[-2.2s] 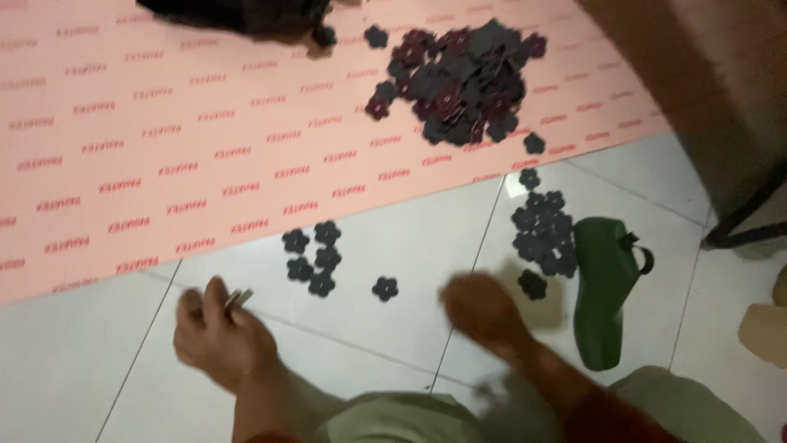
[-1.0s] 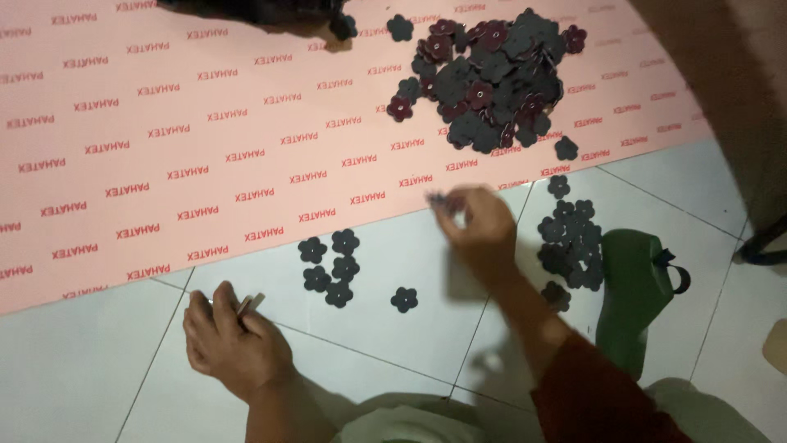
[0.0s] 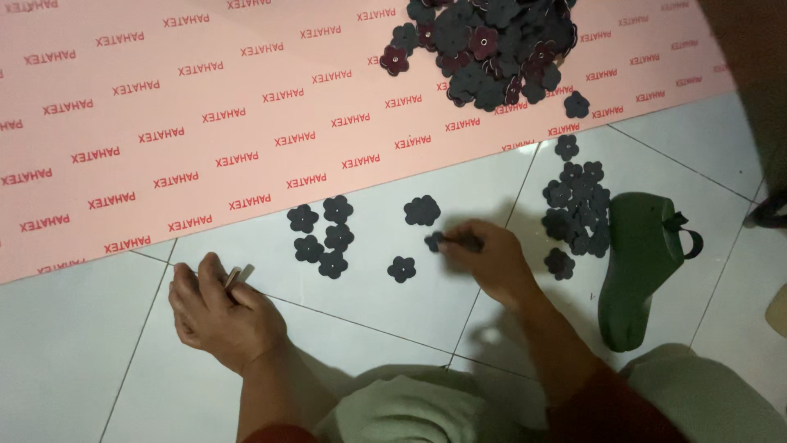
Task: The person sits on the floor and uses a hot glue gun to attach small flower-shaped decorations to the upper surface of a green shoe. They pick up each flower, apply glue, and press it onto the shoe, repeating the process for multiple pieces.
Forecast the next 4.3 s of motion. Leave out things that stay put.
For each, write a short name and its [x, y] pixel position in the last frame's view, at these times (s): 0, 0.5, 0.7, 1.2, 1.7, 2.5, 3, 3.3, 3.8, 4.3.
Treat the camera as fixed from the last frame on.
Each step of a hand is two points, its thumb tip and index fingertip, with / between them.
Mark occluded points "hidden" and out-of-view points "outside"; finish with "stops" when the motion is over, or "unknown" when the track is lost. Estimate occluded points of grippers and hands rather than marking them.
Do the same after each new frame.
dark flower cutout: [435, 241] [444, 242] [444, 238] [437, 256] [430, 264] stops
dark flower cutout: hidden hidden hidden hidden hidden hidden hidden hidden [417, 211] [376, 209]
right hand: [443, 244]/[447, 234] [443, 249]/[447, 242] [442, 243]/[451, 234] [435, 261]/[442, 255] [411, 231]/[428, 188] [378, 251]/[381, 238] [370, 240]/[375, 234] [433, 218]/[439, 194] [427, 221]/[430, 215] [383, 210]/[386, 204]

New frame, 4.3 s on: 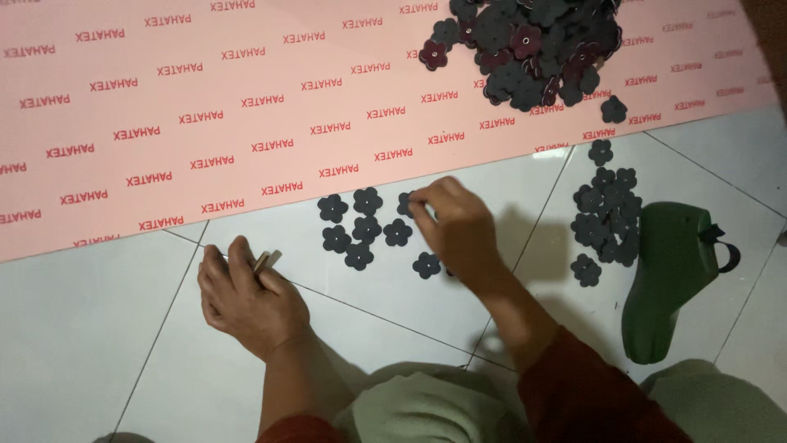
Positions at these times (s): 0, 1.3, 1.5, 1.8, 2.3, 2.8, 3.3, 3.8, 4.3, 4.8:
dark flower cutout: hidden hidden hidden [529, 94] [474, 164] [448, 195] [431, 189] stops
dark flower cutout: hidden hidden hidden hidden [520, 110] [520, 110] [520, 110] [511, 121] [471, 176] [455, 218]
right hand: [415, 206]/[419, 199] [422, 219]/[424, 210] [502, 133]/[508, 125] [522, 99]/[543, 83] [482, 171]/[489, 165] [466, 190]/[465, 181] [440, 192]/[442, 184] [504, 140]/[518, 121] [478, 180]/[484, 169] [456, 224]/[462, 219]

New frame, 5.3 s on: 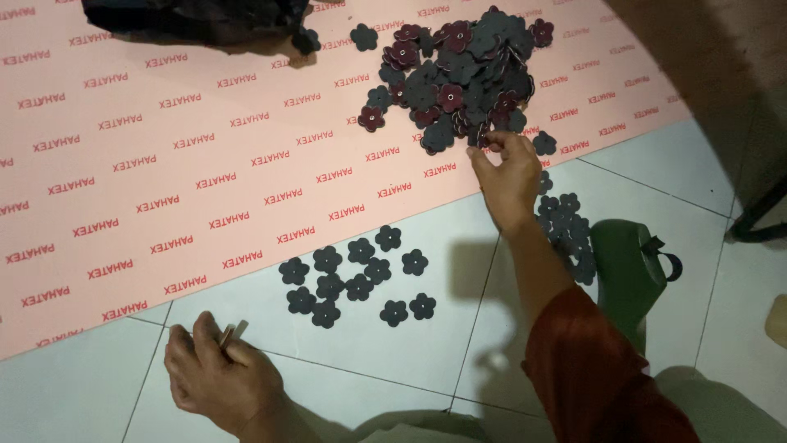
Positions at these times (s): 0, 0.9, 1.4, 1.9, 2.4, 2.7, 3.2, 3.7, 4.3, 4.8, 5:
dark flower cutout: [478, 139] [422, 229] [410, 225] stops
dark flower cutout with maroon face: hidden [459, 147] [459, 147] [459, 147] [460, 150] [462, 148] [444, 227] stops
right hand: [473, 152]/[488, 137] [434, 233]/[437, 225] [417, 223]/[421, 219] [409, 225]/[415, 221] [448, 169]/[460, 148] [457, 154]/[464, 147] [458, 223]/[458, 215] [463, 180]/[465, 167] [451, 148]/[446, 134] [450, 145]/[454, 129] [448, 146]/[442, 125]

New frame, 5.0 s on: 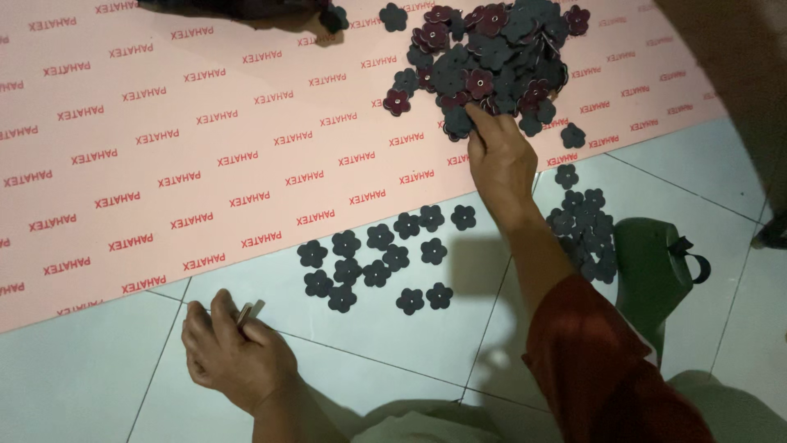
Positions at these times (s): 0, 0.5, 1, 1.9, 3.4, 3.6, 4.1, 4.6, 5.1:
dark flower cutout: [457, 121] [456, 121] [458, 137] [360, 323] [399, 336] [400, 336] [389, 329] [378, 322] [378, 322]
right hand: [474, 134]/[470, 111] [467, 129]/[468, 104] [469, 143]/[471, 136] [364, 318]/[361, 308] [408, 337]/[405, 323] [413, 339]/[412, 327] [404, 336]/[399, 343] [435, 269]/[436, 261] [468, 223]/[467, 208]

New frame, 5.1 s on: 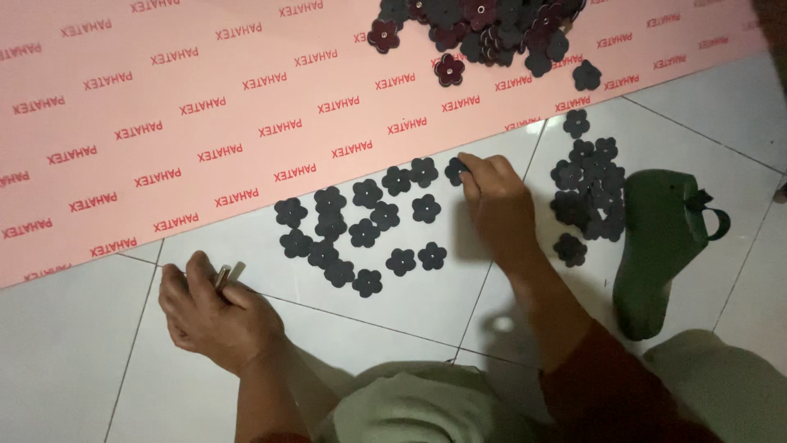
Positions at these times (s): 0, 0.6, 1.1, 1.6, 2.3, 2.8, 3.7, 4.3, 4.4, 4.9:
small metal thread snips: [226, 276] [187, 298] [544, 323] [519, 337] [512, 345] [524, 349] [535, 349] [524, 346] [513, 347] [230, 350]
dark flower cutout with maroon face: [457, 171] [549, 351] [583, 330] [548, 331] [542, 346] [550, 350] [545, 351] [549, 335] [539, 330] [518, 293]
left hand: [221, 285]/[202, 258] [188, 292]/[178, 270] [579, 337]/[569, 330] [561, 333]/[550, 320] [553, 351]/[546, 336] [563, 354]/[555, 338] [566, 360]/[552, 348] [564, 343]/[544, 331] [550, 340]/[534, 324] [231, 338]/[232, 309]
right hand: [464, 174]/[463, 158] [567, 363]/[559, 348] [622, 356]/[625, 346] [581, 356]/[579, 344] [581, 377]/[564, 363] [583, 378]/[577, 367] [577, 382]/[564, 362] [565, 362]/[560, 347] [556, 354]/[551, 343] [535, 306]/[527, 297]

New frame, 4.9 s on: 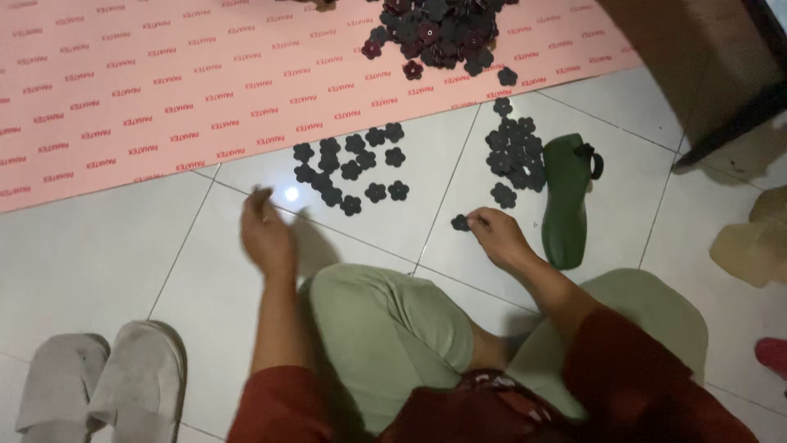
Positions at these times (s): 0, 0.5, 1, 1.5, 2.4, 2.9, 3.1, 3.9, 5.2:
small metal thread snips: [261, 202] [256, 236] hidden hidden outside [368, 34] [360, 125] hidden [309, 325]
dark flower cutout with maroon face: [461, 223] [416, 177] stops
dark flower cutout: outside outside outside outside outside [350, 30] stops
left hand: [263, 191]/[265, 179] [250, 233]/[243, 222] [257, 166]/[245, 156] [332, 52]/[327, 25] outside [373, 20]/[369, 9] [375, 121]/[380, 124] [486, 363]/[472, 347] [324, 315]/[313, 319]
right hand: [464, 217]/[462, 217] [434, 118]/[433, 109] [447, 89]/[455, 64] [445, 87]/[454, 69] [451, 94]/[456, 73] [471, 76]/[475, 63] [481, 75]/[489, 64] [517, 421]/[499, 374] outside

